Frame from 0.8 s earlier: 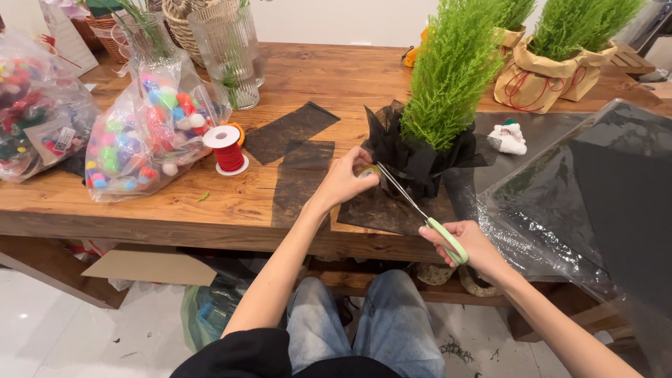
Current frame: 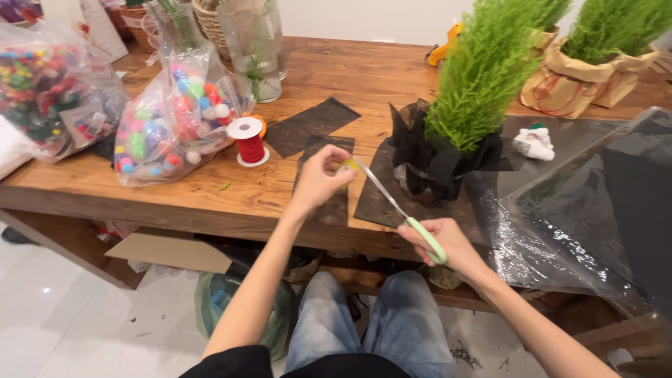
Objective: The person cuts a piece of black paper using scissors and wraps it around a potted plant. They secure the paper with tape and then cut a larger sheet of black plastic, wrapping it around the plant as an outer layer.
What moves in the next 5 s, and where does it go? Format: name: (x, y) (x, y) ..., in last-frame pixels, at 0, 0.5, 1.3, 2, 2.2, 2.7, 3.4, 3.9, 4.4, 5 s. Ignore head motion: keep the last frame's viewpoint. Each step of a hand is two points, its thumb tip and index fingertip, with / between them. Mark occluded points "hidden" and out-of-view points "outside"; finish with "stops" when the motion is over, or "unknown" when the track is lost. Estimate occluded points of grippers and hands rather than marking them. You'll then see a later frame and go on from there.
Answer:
scissors with light green handles: (407, 218) (315, 182) (310, 180) stops
yellow tape roll: (345, 165) (247, 175) (260, 184) (241, 171) stops
large black wrapping paper sheet: (410, 205) (410, 205) (410, 205) (410, 205) (410, 205) (410, 205) (435, 203) (440, 201) (438, 192) (444, 187)
left hand: (356, 174)/(348, 156) (261, 180)/(245, 169) (271, 184)/(252, 177) (323, 176)/(324, 163) (404, 183)/(399, 161) (452, 189)/(411, 146) (456, 180)/(417, 141) (403, 236)/(391, 195) (386, 196)/(383, 197) (407, 164)/(405, 164)
right hand: (397, 229)/(413, 249) (315, 202)/(332, 204) (280, 171)/(280, 168) (335, 183)/(337, 177) (436, 194)/(438, 190) (481, 195)/(495, 194) (485, 205)/(482, 202) (495, 195)/(484, 184) (482, 201)/(481, 197) (435, 225)/(483, 167)

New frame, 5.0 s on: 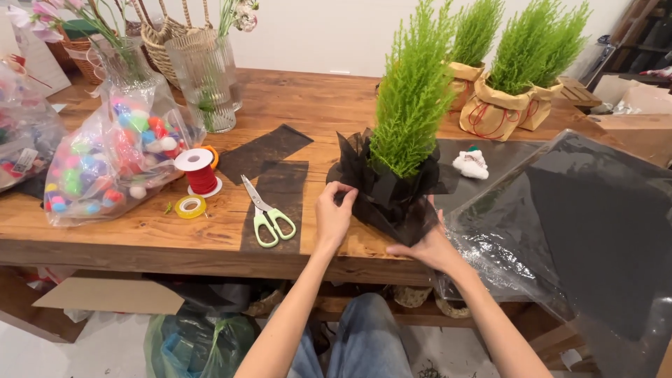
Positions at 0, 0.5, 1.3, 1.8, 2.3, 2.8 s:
potted cypress in black wrapping: (405, 126) (405, 126) (397, 127) (390, 128) (395, 132) (395, 136)
left hand: (356, 191)/(355, 192) (340, 229)/(307, 188) (367, 207)/(359, 200) (383, 210)/(346, 174) (378, 212)/(356, 182) (375, 211)/(360, 184)
right hand: (386, 249)/(425, 191) (396, 212)/(407, 196) (397, 210)/(410, 190) (385, 209)/(408, 185) (366, 218)/(391, 186) (376, 218)/(387, 192)

